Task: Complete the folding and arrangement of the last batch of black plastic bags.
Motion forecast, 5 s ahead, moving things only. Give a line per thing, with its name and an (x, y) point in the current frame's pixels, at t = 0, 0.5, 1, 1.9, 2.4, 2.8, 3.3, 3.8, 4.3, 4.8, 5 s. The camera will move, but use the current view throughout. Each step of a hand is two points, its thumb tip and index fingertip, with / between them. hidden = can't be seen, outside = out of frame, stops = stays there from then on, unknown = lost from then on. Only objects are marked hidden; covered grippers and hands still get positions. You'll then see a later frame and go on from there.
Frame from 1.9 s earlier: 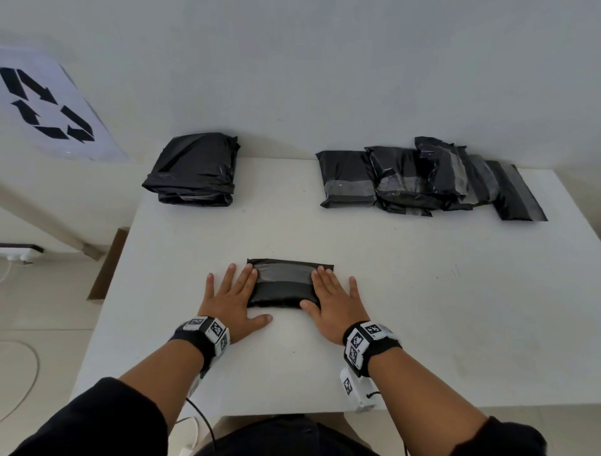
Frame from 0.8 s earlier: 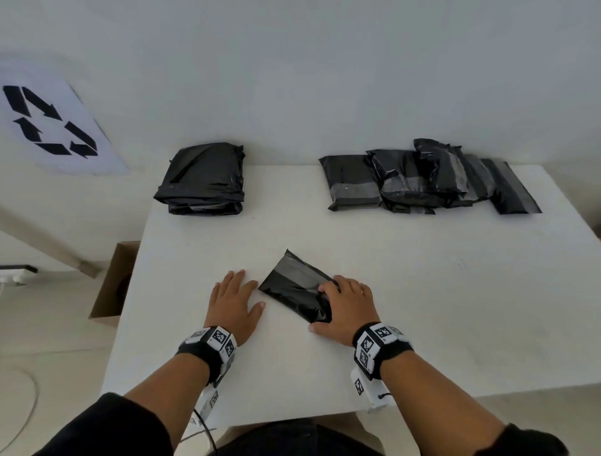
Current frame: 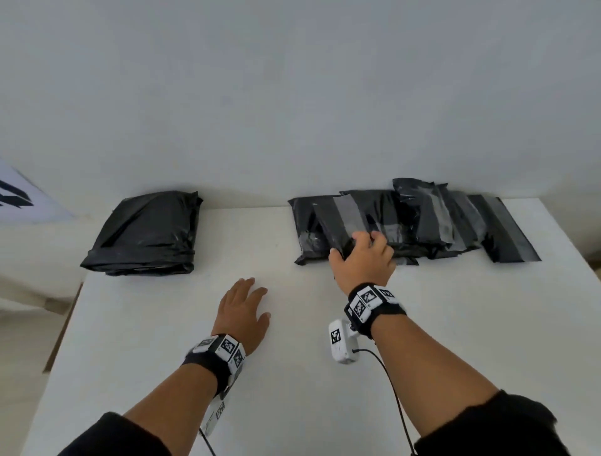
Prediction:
wide black plastic bag with flap: (146, 228) (146, 228) (146, 228) (182, 263) (246, 326) (245, 328) (237, 329) (242, 308) (235, 306) stops
left hand: (267, 312)/(263, 286) (272, 308)/(267, 286) (207, 275)/(206, 261) (168, 304)/(170, 298) (210, 378)/(215, 364) (196, 373)/(205, 362) (155, 357)/(163, 346) (233, 357)/(220, 352) (166, 359)/(171, 351) (181, 332)/(178, 332) (197, 351)/(191, 345)
right hand: (334, 252)/(354, 241) (315, 240)/(342, 224) (251, 301)/(260, 273) (260, 331)/(275, 293) (277, 369)/(270, 336) (275, 362)/(234, 328) (281, 364)/(250, 329) (250, 352)/(244, 315) (270, 344)/(244, 320) (277, 344)/(244, 322) (281, 342)/(245, 321)

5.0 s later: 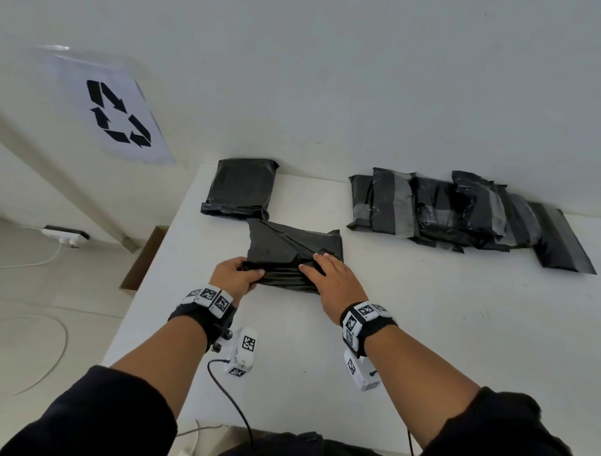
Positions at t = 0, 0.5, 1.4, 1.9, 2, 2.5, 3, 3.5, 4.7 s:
wide black plastic bag with flap: (293, 255) (283, 270) (313, 282) (315, 285) (316, 285) (314, 288) (314, 291) (315, 293) (303, 295)
left hand: (262, 274)/(259, 267) (231, 260)/(228, 257) (303, 300)/(305, 269) (314, 301)/(316, 268) (316, 301)/(316, 269) (310, 305)/(318, 273) (303, 307)/(317, 285) (302, 304)/(318, 287) (262, 345)/(269, 338)
right hand: (329, 284)/(303, 260) (306, 272)/(319, 256) (375, 272)/(380, 296) (359, 341)/(357, 331) (357, 332)/(361, 334) (375, 318)/(376, 316) (386, 296)/(384, 295) (374, 295)/(370, 287) (349, 334)/(352, 330)

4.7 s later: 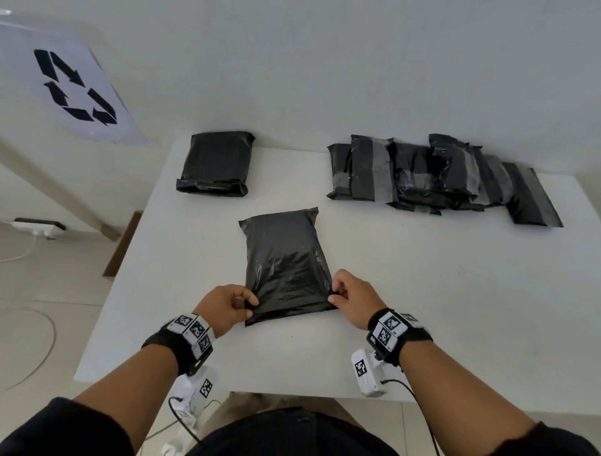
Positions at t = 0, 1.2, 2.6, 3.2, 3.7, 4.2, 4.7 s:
left hand: (248, 315)/(255, 307) (239, 281)/(242, 291) (247, 271)/(248, 271) (245, 268)/(249, 278) (266, 269)/(260, 258) (281, 274)/(280, 260) (256, 296)/(251, 292)
right hand: (333, 298)/(335, 293) (325, 272)/(324, 268) (326, 269)/(320, 269) (329, 266)/(329, 275) (328, 267)/(330, 277) (295, 276)/(292, 252) (300, 269)/(293, 253)

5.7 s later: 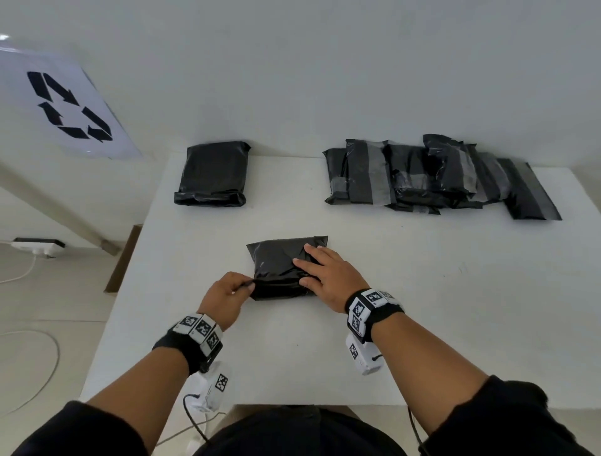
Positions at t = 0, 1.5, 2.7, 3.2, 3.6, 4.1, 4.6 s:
wide black plastic bag with flap: (286, 267) (291, 264) (293, 271) (297, 270) (298, 270) (298, 268) (301, 262)
left hand: (252, 286)/(254, 289) (257, 277)/(256, 283) (284, 290)/(282, 277) (279, 281)/(260, 274) (263, 295)/(264, 287) (249, 274)/(250, 266) (295, 289)/(303, 280)
right hand: (303, 276)/(295, 258) (336, 266)/(333, 269) (330, 274)/(335, 282) (336, 268)/(338, 276) (338, 269)/(340, 276) (332, 274)/(335, 281) (348, 274)/(346, 279)

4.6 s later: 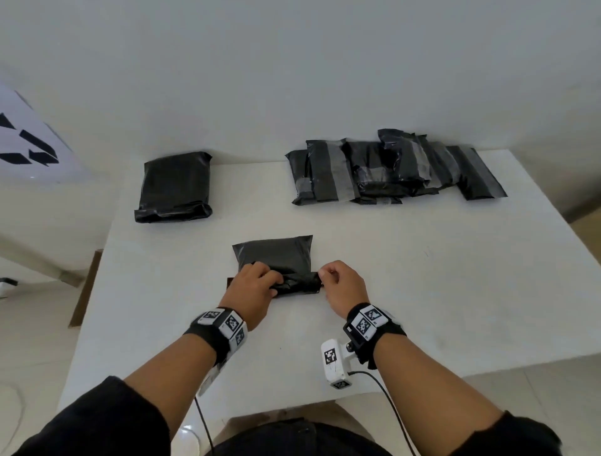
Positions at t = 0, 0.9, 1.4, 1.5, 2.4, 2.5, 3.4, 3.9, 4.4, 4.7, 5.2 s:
wide black plastic bag with flap: (275, 265) (356, 237) (369, 234) (370, 234) (370, 233) (370, 235) (374, 228) (375, 234) stops
strip of clear tape: hidden hidden hidden hidden (477, 303) (478, 294) (412, 237) (389, 235) (378, 248) (375, 245) (369, 244)
left hand: (272, 293)/(278, 283) (361, 271)/(360, 251) (374, 264)/(372, 246) (373, 263)/(372, 246) (370, 260)/(375, 241) (370, 261)/(375, 241) (386, 262)/(388, 233) (371, 245)/(366, 243) (351, 249)/(350, 239) (347, 243)/(347, 235) (341, 255)/(334, 249)
right hand: (322, 271)/(321, 276) (492, 317)/(506, 312) (509, 323)/(509, 316) (510, 322)/(508, 318) (502, 287)/(502, 293) (501, 274)/(499, 280) (431, 230)/(433, 235) (418, 229)/(423, 230) (411, 246)/(413, 245) (408, 241)/(411, 241) (404, 245)/(406, 245)

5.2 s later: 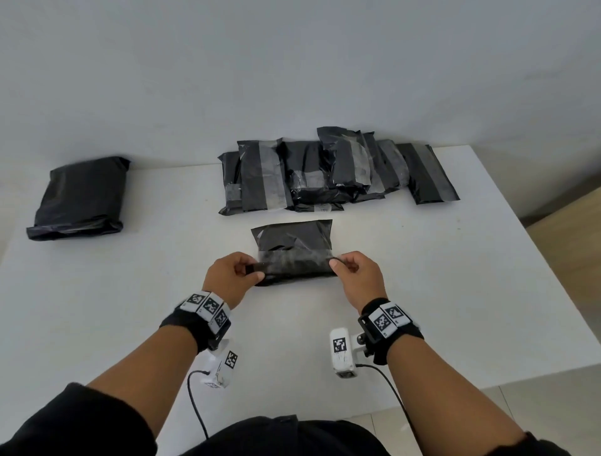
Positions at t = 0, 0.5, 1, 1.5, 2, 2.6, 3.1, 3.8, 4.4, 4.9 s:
wide black plastic bag with flap: (294, 251) (293, 259) (292, 273) (288, 273) (289, 272) (291, 271) (288, 270) (292, 268) (279, 265) (273, 172)
strip of clear tape: (295, 260) (293, 276) (292, 278) (288, 279) (290, 282) (291, 284) (288, 278) (286, 279) (270, 274) (261, 172)
left hand: (262, 274)/(254, 267) (255, 280)/(249, 281) (246, 282)/(246, 292) (242, 287)/(241, 297) (236, 278)/(229, 269) (286, 299)/(274, 263) (285, 267)/(255, 263) (264, 269)/(257, 269) (216, 276)/(212, 267) (216, 261)/(211, 244)
right hand: (333, 260)/(336, 261) (335, 274)/(340, 280) (338, 273)/(340, 289) (330, 267)/(335, 280) (346, 262)/(348, 262) (303, 277)/(317, 249) (299, 268)/(327, 258) (310, 269)/(323, 287) (268, 306)/(295, 270) (248, 198)/(286, 179)

